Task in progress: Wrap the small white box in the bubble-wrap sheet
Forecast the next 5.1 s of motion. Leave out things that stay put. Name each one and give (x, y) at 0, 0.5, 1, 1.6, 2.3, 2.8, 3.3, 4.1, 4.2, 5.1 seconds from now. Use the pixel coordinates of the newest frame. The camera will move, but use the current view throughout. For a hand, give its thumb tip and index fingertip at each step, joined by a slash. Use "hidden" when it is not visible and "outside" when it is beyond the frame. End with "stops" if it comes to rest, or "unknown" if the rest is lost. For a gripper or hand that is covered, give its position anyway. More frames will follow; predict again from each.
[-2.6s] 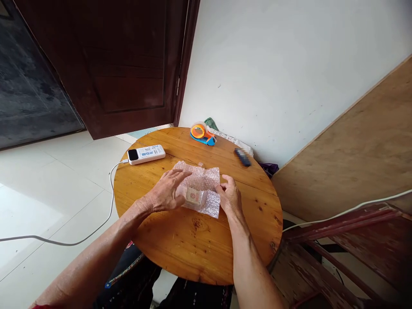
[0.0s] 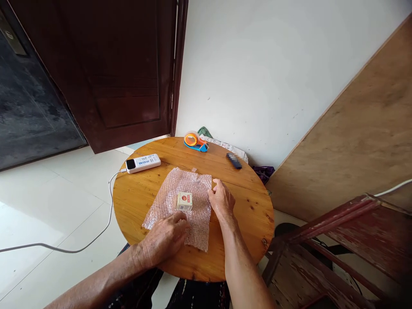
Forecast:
small white box: (185, 201) (184, 200) (238, 193) (238, 195) (238, 195) (238, 194) (188, 194) (186, 197) (186, 196) (185, 202)
pink bubble-wrap sheet: (182, 206) (180, 205) (180, 205) (180, 205) (184, 205) (183, 204) (183, 204) (183, 204) (183, 204) (190, 188)
left hand: (182, 232)/(188, 233) (195, 249)/(200, 230) (195, 251)/(195, 235) (195, 242)/(203, 235) (179, 214)/(185, 189) (172, 219)/(177, 206) (172, 218)/(177, 204) (163, 227)/(166, 231) (164, 225)/(166, 230) (181, 187)/(182, 179)
right hand: (213, 190)/(212, 183) (189, 204)/(186, 186) (237, 197)/(242, 185) (209, 205)/(204, 201) (201, 189)/(200, 184) (236, 195)/(245, 186) (192, 201)/(188, 184) (193, 204)/(188, 188) (192, 205)/(188, 187) (195, 189)/(197, 194)

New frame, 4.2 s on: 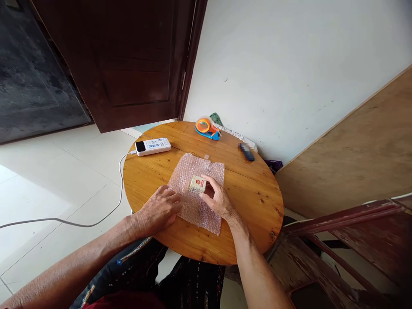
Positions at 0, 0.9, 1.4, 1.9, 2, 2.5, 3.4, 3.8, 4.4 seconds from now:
pink bubble-wrap sheet: (196, 193) (203, 177) (203, 182) (204, 185) (204, 185) (198, 181) (198, 178) (207, 178) (211, 186)
left hand: (174, 211)/(175, 215) (193, 176)/(193, 167) (196, 183)/(195, 185) (197, 186)/(195, 186) (197, 187)/(195, 186) (185, 175)/(180, 172) (191, 181)/(189, 181) (194, 189)/(200, 191) (196, 190)/(201, 188)
right hand: (203, 194)/(199, 176) (208, 179)/(209, 183) (207, 185)/(208, 189) (220, 182)/(216, 184) (219, 182)/(213, 183) (201, 196)/(193, 193) (200, 195)/(191, 180) (198, 197)/(198, 178) (222, 196)/(224, 184)

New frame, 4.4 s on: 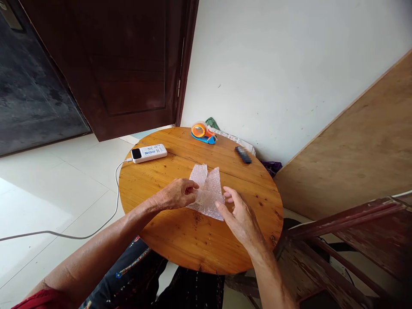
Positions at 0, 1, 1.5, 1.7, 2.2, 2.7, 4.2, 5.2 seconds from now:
pink bubble-wrap sheet: (207, 191) (203, 183) (208, 192) (208, 191) (206, 189) (204, 187) (201, 190) (203, 190)
left hand: (192, 195)/(197, 193) (188, 193)/(187, 193) (193, 196)/(197, 203) (196, 198)/(198, 203) (195, 200)/(198, 204) (196, 199)/(198, 205) (193, 204)/(202, 190) (193, 205)/(207, 192)
right hand: (218, 200)/(220, 188) (200, 203)/(195, 202) (227, 207)/(232, 198) (216, 201)/(228, 191) (208, 196)/(217, 182) (203, 190)/(213, 178) (212, 177)/(200, 169) (208, 174)/(214, 165)

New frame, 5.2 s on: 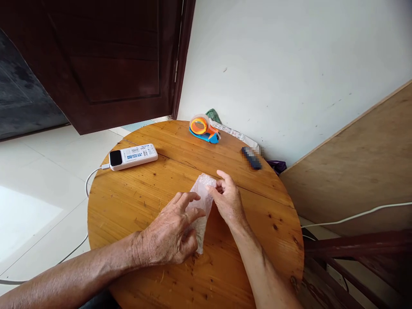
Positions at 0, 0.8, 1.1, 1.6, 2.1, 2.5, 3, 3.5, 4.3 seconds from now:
small white box: hidden hidden hidden (194, 222) (195, 233) (190, 234) (191, 225) (189, 223) (189, 216)
pink bubble-wrap sheet: (202, 209) (201, 207) (201, 206) (202, 208) (195, 233) (190, 234) (194, 218) (191, 217) (189, 214)
left hand: (188, 232)/(207, 215) (191, 235)/(208, 225) (190, 232)/(207, 222) (188, 224)/(198, 208) (188, 227)/(198, 211) (185, 236)/(199, 220) (190, 211)/(185, 212) (188, 198)/(186, 202) (188, 199)/(188, 197)
right hand: (208, 185)/(215, 171) (208, 181)/(212, 172) (207, 181)/(211, 171) (209, 189)/(212, 170) (200, 248)/(203, 225) (195, 248)/(200, 228) (204, 200)/(209, 182) (198, 208)/(209, 178) (190, 212)/(205, 180)

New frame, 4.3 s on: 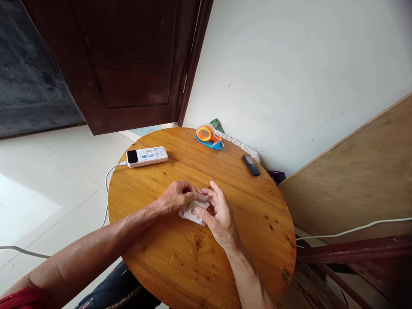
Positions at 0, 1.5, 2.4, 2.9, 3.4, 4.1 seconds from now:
small white box: (195, 212) (198, 208) (197, 207) (198, 204) stops
pink bubble-wrap sheet: (195, 210) (198, 207) (197, 207) (198, 203) stops
left hand: (195, 197)/(194, 196) (198, 202)/(199, 182) (198, 202)/(198, 183) (197, 203)/(200, 184) (193, 200)/(197, 181) (191, 201)/(203, 200)
right hand: (196, 207)/(210, 182) (207, 188)/(209, 181) (211, 200)/(200, 190) (200, 211)/(196, 183) (201, 209)/(199, 182) (200, 208)/(200, 182)

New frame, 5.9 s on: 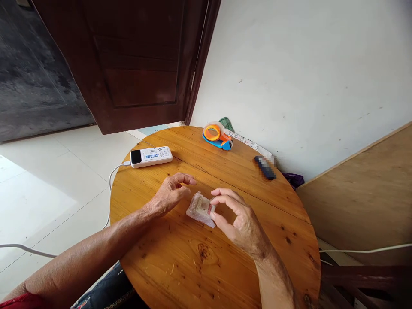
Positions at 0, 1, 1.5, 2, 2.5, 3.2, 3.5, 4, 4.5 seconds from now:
small white box: (202, 209) (204, 211) (209, 220) (208, 228) (206, 238) (211, 237) (211, 231) stops
pink bubble-wrap sheet: (202, 209) (203, 210) (212, 214) (207, 204) (210, 221) (211, 222) (216, 216) (213, 215) (208, 203)
left hand: (188, 191)/(195, 185) (206, 214)/(205, 186) (206, 230)/(213, 186) unknown
right hand: (216, 210)/(212, 206) (218, 199)/(214, 202) (236, 188)/(233, 189) (221, 194)/(225, 179) (233, 187)/(237, 179) (226, 191)/(224, 198) (240, 187)/(239, 196) (229, 193)/(224, 194) (241, 185)/(239, 190)

